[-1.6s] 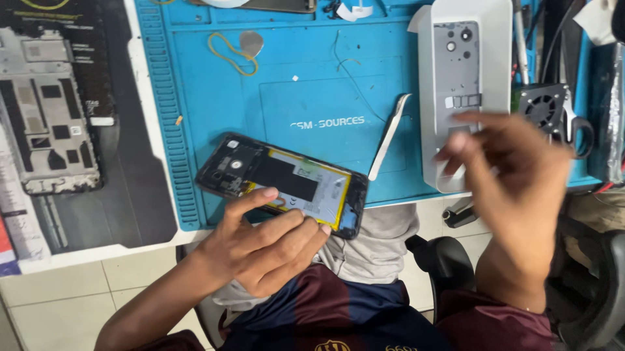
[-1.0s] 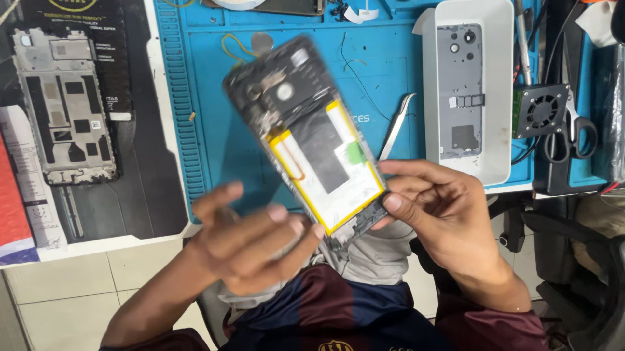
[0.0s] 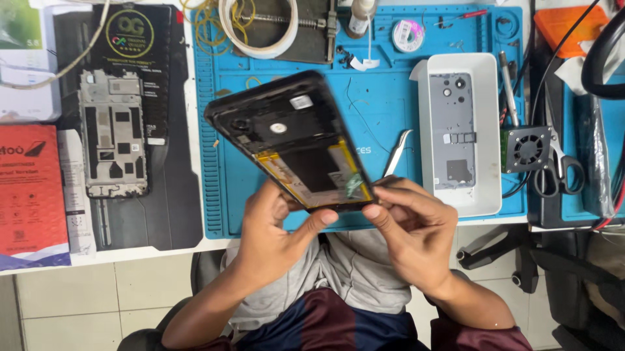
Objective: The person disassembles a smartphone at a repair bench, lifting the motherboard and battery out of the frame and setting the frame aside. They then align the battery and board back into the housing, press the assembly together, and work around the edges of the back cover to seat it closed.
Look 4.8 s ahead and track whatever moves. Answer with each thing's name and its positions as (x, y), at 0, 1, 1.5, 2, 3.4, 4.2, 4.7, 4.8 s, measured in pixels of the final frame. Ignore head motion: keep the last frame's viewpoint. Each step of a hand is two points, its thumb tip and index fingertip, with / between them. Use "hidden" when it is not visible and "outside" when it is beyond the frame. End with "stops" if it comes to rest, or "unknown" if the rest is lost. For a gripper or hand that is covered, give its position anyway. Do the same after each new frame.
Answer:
black smartphone with exposed battery: (301, 151) (296, 195) (348, 238) (350, 227) (352, 188) hidden hidden hidden
left hand: (330, 209)/(314, 176) (332, 232)/(321, 188) (341, 226)/(332, 203) (310, 211)/(338, 191) (390, 178)/(380, 147) unknown
right hand: (369, 209)/(372, 190) (335, 237)/(341, 212) (388, 254)/(391, 233) (380, 256)/(387, 223) (386, 169)/(387, 156) unknown

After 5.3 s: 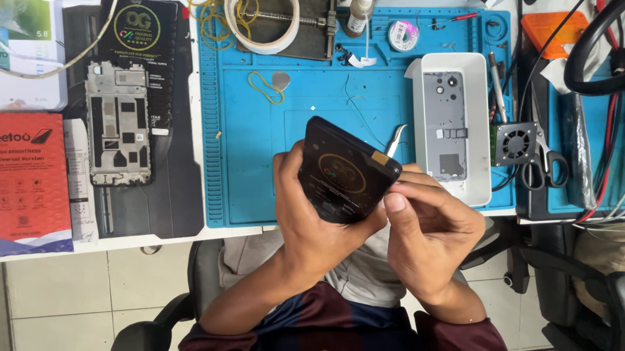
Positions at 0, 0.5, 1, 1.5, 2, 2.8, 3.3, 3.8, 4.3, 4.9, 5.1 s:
black smartphone with exposed battery: (344, 175) (328, 128) (329, 133) (330, 135) (330, 137) (326, 135) (327, 138) (326, 136) (323, 129) stops
left hand: (395, 193)/(305, 131) (348, 121)/(321, 106) (344, 138)/(318, 125) (345, 141)/(319, 128) (345, 141)/(318, 130) (343, 140)/(316, 129) (342, 142)/(315, 131) (343, 141)/(315, 129) (336, 133)/(319, 122) (323, 132)/(326, 119) (314, 129)/(329, 119)
right hand: (389, 195)/(392, 186) (335, 124)/(337, 122) (341, 139)/(342, 136) (342, 140)/(344, 139) (342, 138)/(343, 138) (342, 137)/(342, 135) (339, 139)/(340, 137) (340, 137)/(340, 138) (339, 138)/(339, 138) (343, 127)/(347, 128) (346, 127)/(346, 126)

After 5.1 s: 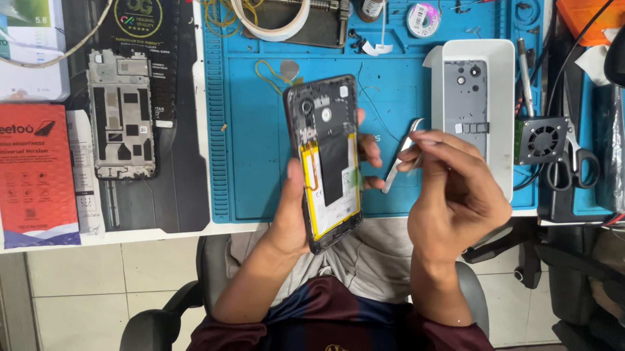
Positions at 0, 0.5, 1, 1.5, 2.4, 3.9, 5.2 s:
black smartphone with exposed battery: (326, 164) (341, 189) (337, 185) (325, 180) (314, 192) (357, 186) (364, 195)
left hand: (286, 164)/(356, 115) (290, 152)/(369, 157) (337, 209)/(355, 151) (340, 208)/(336, 147) (342, 221)/(329, 138) (336, 212)/(320, 169) (367, 230)/(357, 206)
right hand: (426, 151)/(428, 147) (461, 143)/(444, 154) (435, 183)/(422, 199) (357, 227)/(364, 205) (350, 233)/(364, 213) (413, 216)/(423, 206) (369, 205)/(380, 206)

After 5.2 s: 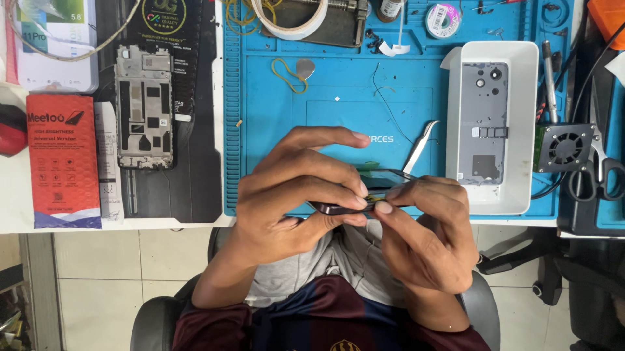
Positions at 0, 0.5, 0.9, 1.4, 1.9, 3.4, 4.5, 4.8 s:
black smartphone with exposed battery: (369, 192) (356, 204) (352, 217) (358, 185) (356, 183) (355, 185) (365, 167) (367, 174)
left hand: (370, 226)/(360, 202) (353, 224)/(338, 202) (349, 232)/(338, 203) (375, 283)/(363, 198) (311, 190)/(303, 189) (228, 121)/(230, 100) (369, 196)/(356, 117) (379, 194)/(356, 116)
right hand: (375, 203)/(385, 204) (380, 221)/(375, 151) (374, 240)/(332, 181) (383, 223)/(340, 170) (376, 217)/(333, 172) (391, 206)/(329, 168) (384, 207)/(348, 148) (405, 196)/(350, 169)

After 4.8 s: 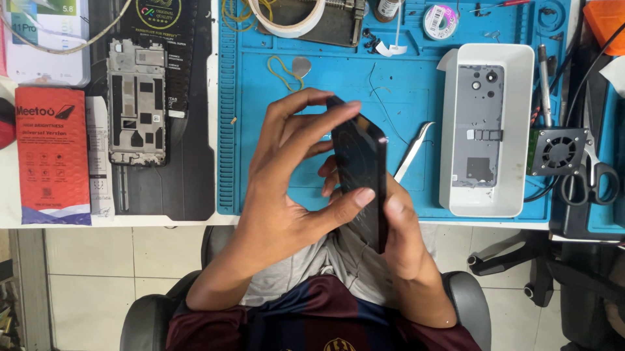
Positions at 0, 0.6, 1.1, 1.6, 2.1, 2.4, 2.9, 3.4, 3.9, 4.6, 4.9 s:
black smartphone with exposed battery: (359, 174) (342, 165) (348, 175) (353, 171) (355, 170) (355, 169) (356, 177) (359, 181) (364, 183) stops
left hand: (371, 194)/(349, 115) (363, 178)/(320, 119) (365, 176)/(310, 124) (370, 172)/(317, 125) (368, 170)/(319, 129) (369, 174)/(315, 132) (365, 180)/(320, 133) (375, 190)/(342, 138) (377, 189)/(355, 138) (384, 185)/(361, 140) (383, 185)/(359, 138)
right hand: (397, 197)/(343, 169) (356, 204)/(372, 164) (360, 193)/(383, 182) (365, 185)/(390, 179) (368, 184)/(389, 181) (367, 184)/(390, 181) (374, 203)/(392, 187) (376, 208)/(384, 202) (381, 201)/(391, 197) (385, 198)/(388, 196) (387, 195)/(389, 195)

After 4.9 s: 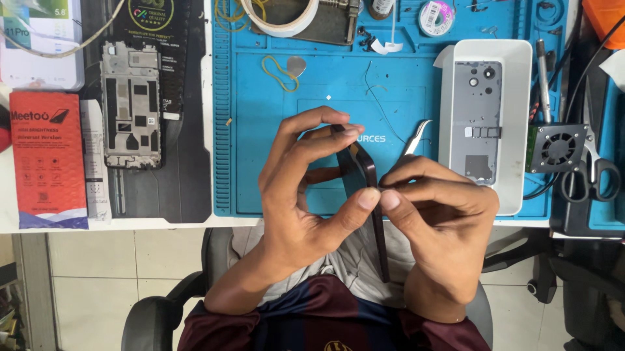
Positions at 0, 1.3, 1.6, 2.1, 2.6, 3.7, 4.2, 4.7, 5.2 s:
black smartphone with exposed battery: (362, 187) (355, 177) (362, 189) (371, 204) (418, 223) (376, 183) (369, 184) (373, 188) (379, 196)
left hand: (376, 188)/(352, 141) (376, 191)/(351, 136) (409, 212)/(366, 151) (410, 221)/(385, 179) (449, 245)/(407, 193) (365, 189)/(342, 139) (370, 184)/(342, 150) (373, 189)/(358, 163) (366, 183)/(374, 175)
right hand: (382, 197)/(384, 197) (384, 202)/(405, 163) (384, 217)/(413, 182) (415, 223)/(441, 192) (486, 243)/(471, 199) (450, 210)/(444, 176) (439, 218)/(436, 187) (452, 223)/(446, 197) (432, 240)/(420, 210)

